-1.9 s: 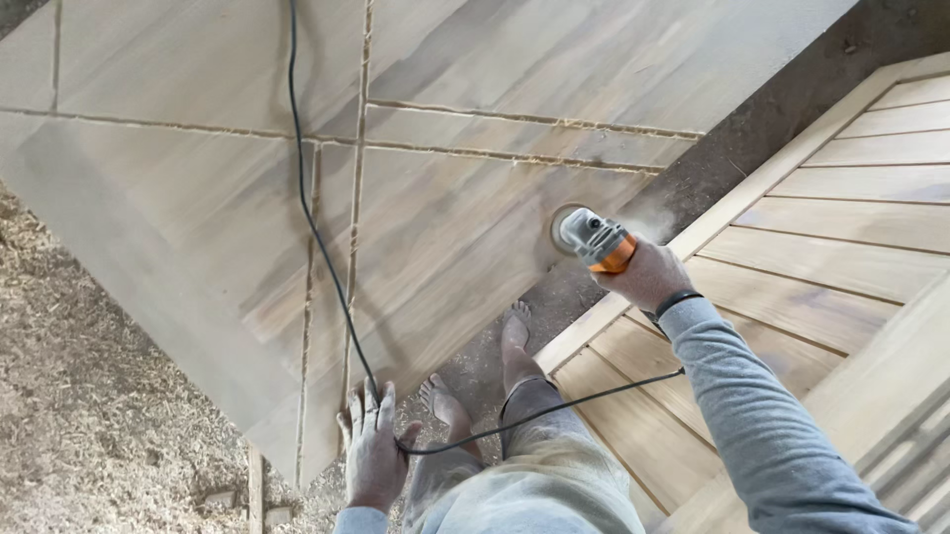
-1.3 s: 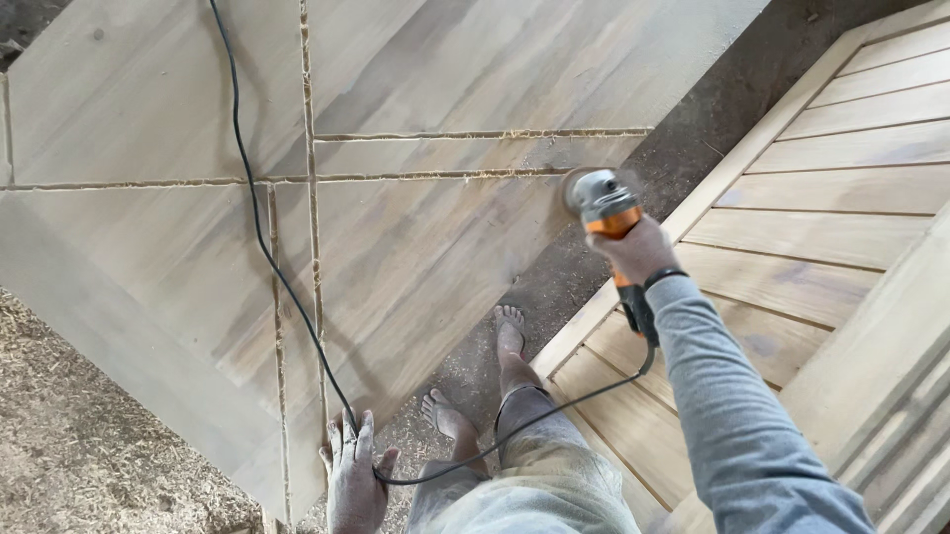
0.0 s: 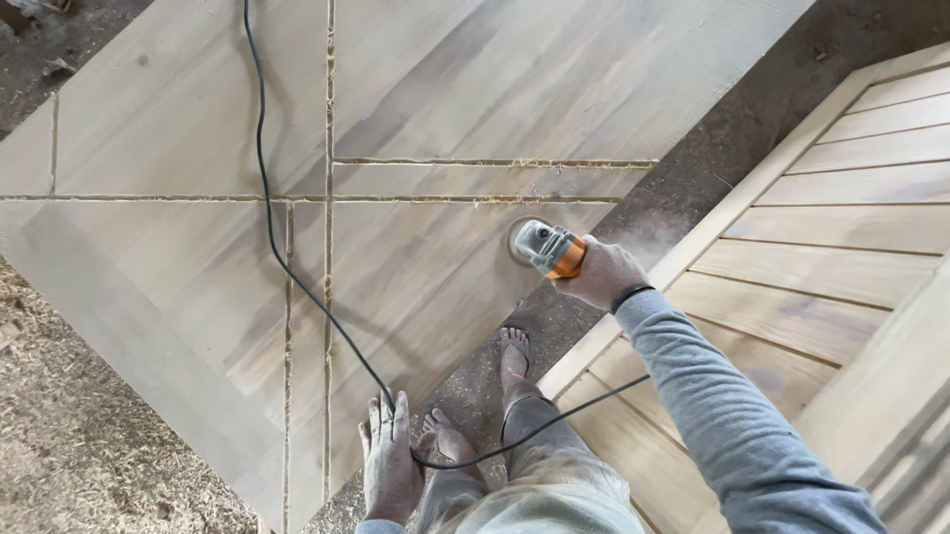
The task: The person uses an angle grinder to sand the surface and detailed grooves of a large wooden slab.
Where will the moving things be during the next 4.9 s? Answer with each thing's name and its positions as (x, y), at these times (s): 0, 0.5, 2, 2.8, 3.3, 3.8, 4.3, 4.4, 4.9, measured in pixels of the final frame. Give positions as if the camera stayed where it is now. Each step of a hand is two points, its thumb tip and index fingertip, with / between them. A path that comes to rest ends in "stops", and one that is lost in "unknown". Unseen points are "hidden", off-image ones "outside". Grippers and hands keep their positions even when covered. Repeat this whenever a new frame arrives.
orange and silver corded angle grinder: (557, 252) (597, 236) (434, 339) (569, 248) (511, 273) (338, 428) (380, 358) (397, 343) (530, 246)
left hand: (433, 429)/(396, 394) (421, 419)/(381, 387) (341, 450)/(308, 418) (396, 429)/(365, 391) (333, 442)/(308, 419) (246, 472)/(231, 453) (307, 459)/(274, 436) (308, 458)/(271, 436) (319, 456)/(277, 430)
right hand: (553, 281)/(573, 251) (589, 264)/(611, 240) (444, 364)/(459, 333) (561, 279)/(580, 252) (495, 296)/(519, 282) (361, 451)/(365, 414) (392, 385)/(404, 344) (407, 374)/(414, 332) (521, 277)/(543, 265)

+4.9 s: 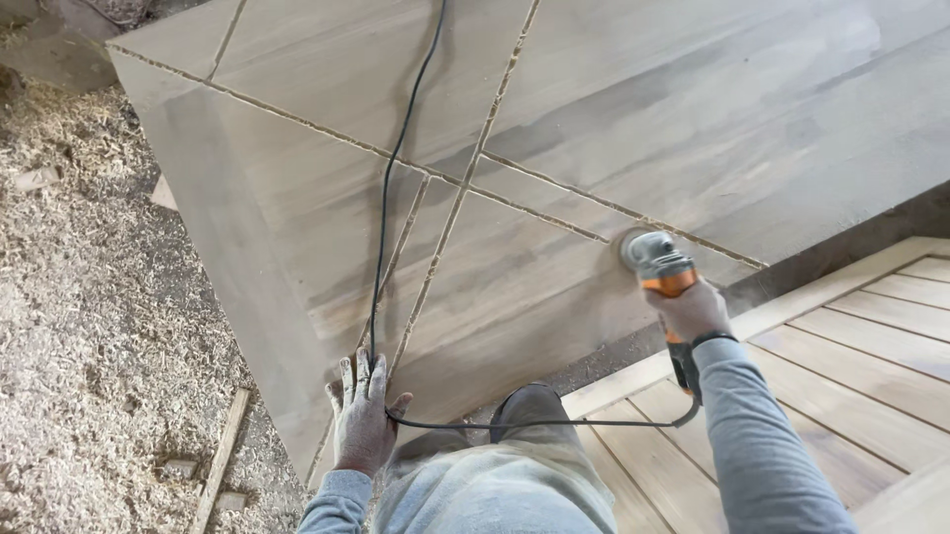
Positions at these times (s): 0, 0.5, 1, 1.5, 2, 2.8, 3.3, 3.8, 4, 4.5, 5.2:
orange and silver corded angle grinder: (665, 273) (584, 290) (433, 365) (504, 305) (609, 266) (444, 346) (458, 353) (472, 326) (393, 373) (478, 315) (377, 369)
left hand: (410, 394)/(378, 356) (399, 394)/(375, 360) (337, 404)/(318, 375) (376, 396)/(351, 365) (374, 395)/(348, 360) (325, 379)/(302, 339) (349, 372)/(329, 332) (334, 368)/(315, 332) (317, 367)/(300, 331) (349, 382)/(331, 345) (304, 371)/(286, 335)
right hand: (649, 297)/(668, 294) (566, 309)/(586, 301) (438, 393)/(457, 359) (508, 335)/(530, 305) (589, 286)/(611, 277) (445, 373)/(467, 343) (462, 384)/(475, 346) (457, 350)/(484, 332) (398, 401)/(418, 368) (475, 344)/(497, 317) (387, 399)/(408, 363)

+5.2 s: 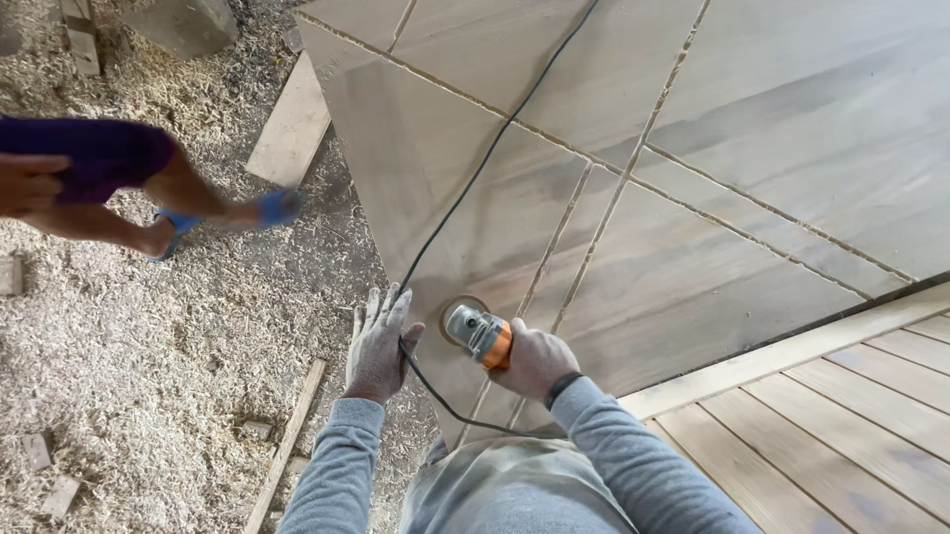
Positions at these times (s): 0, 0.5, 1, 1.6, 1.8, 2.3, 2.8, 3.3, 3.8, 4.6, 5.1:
orange and silver corded angle grinder: (484, 337) (553, 304) (615, 290) (561, 295) (514, 318) (644, 304) (762, 297) (773, 262) (747, 284) (836, 248) (725, 285)
left hand: (423, 325)/(404, 289) (443, 343)/(425, 304) (445, 343)/(427, 303) (441, 336)/(427, 299) (438, 334)/(420, 296) (507, 355)/(485, 308) (573, 367)/(559, 318) (566, 361)/(561, 314) (557, 363)/(554, 314) (560, 358)/(556, 309) (559, 354)/(557, 304)
right hand: (491, 367)/(514, 337) (551, 334)/(576, 308) (603, 317)/(629, 298) (547, 316)/(573, 302) (511, 344)/(540, 323) (640, 332)/(667, 309) (747, 320)/(773, 309) (749, 279)/(768, 281) (742, 310)/(765, 297) (808, 264)/(829, 264) (725, 311)/(745, 297)

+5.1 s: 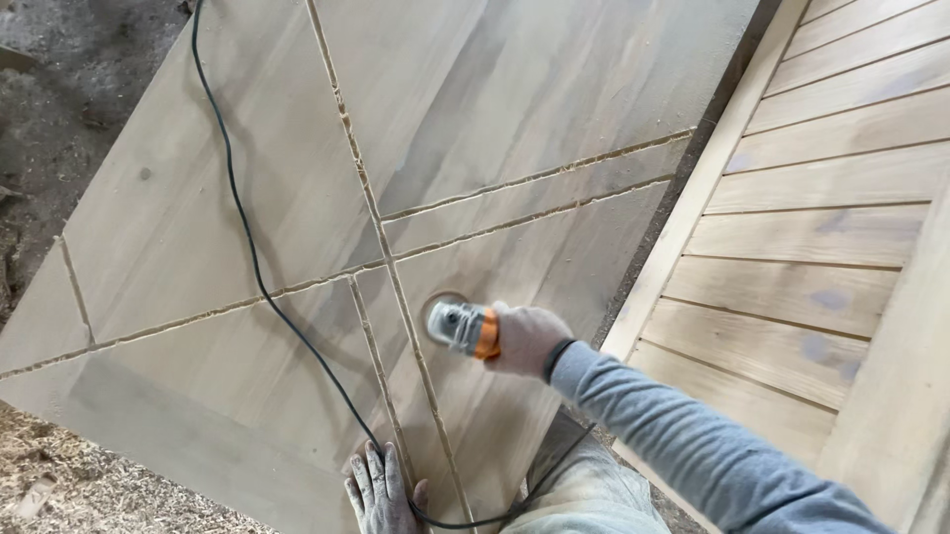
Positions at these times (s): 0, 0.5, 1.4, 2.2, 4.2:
orange and silver corded angle grinder: (471, 329) (576, 187) (517, 359) (639, 178) (645, 211)
left hand: (425, 481)/(385, 447) (428, 478)/(388, 448) (426, 463)/(387, 436) (454, 448)/(413, 414) (498, 365)/(452, 349)
right hand: (487, 353)/(495, 321) (569, 217)/(584, 203) (540, 385)/(545, 354) (618, 202)/(639, 198) (632, 235)/(651, 219)

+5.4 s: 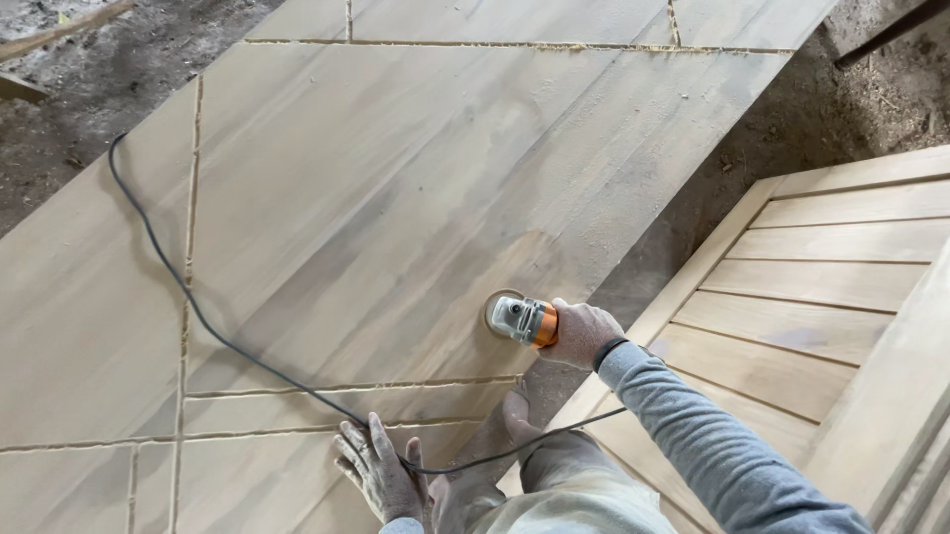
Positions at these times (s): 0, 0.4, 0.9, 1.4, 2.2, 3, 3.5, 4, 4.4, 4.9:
orange and silver corded angle grinder: (530, 322) (558, 272) (601, 229) (648, 178) (553, 266) (594, 260) (457, 391) (454, 355) (516, 311) (627, 214)
left hand: (414, 436)/(367, 415) (416, 425)/(364, 407) (414, 426)/(362, 407) (411, 427)/(363, 409) (405, 431)/(359, 411) (401, 429)/(355, 409) (367, 448)/(340, 428) (364, 448)/(331, 432) (429, 387)/(387, 365) (433, 392)/(387, 369)
right hand: (540, 347)/(553, 317) (562, 300)/(575, 276) (598, 255)/(613, 236) (629, 201)/(647, 198) (548, 297)/(556, 276) (574, 280)/(591, 270) (463, 421)/(477, 392) (467, 379)/(478, 348) (525, 339)/(536, 307) (615, 238)/(631, 227)

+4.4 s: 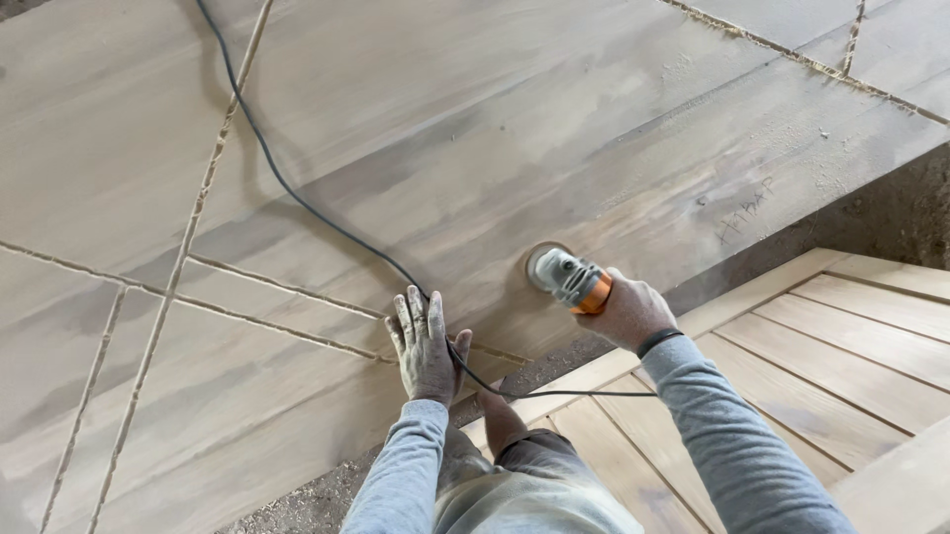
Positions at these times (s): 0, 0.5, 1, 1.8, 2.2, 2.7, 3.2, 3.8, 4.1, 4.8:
orange and silver corded angle grinder: (579, 283) (730, 221) (694, 236) (434, 323) (557, 260) (698, 252) (737, 248) (532, 287) (432, 308) (594, 226)
left hand: (467, 329)/(431, 293) (470, 335)/(430, 298) (471, 335)/(431, 297) (344, 367)/(319, 346) (440, 344)/(407, 307) (483, 338)/(455, 297) (483, 332)/(454, 293) (409, 348)/(380, 320) (329, 365)/(295, 342) (412, 318)/(367, 288)
right hand: (579, 313)/(600, 286) (708, 242)/(727, 237) (672, 250)/(688, 246) (448, 348)/(468, 317) (558, 291)/(578, 264) (678, 274)/(703, 254) (715, 263)/(729, 274) (527, 312)/(549, 291) (445, 334)/(465, 307) (592, 258)/(613, 232)

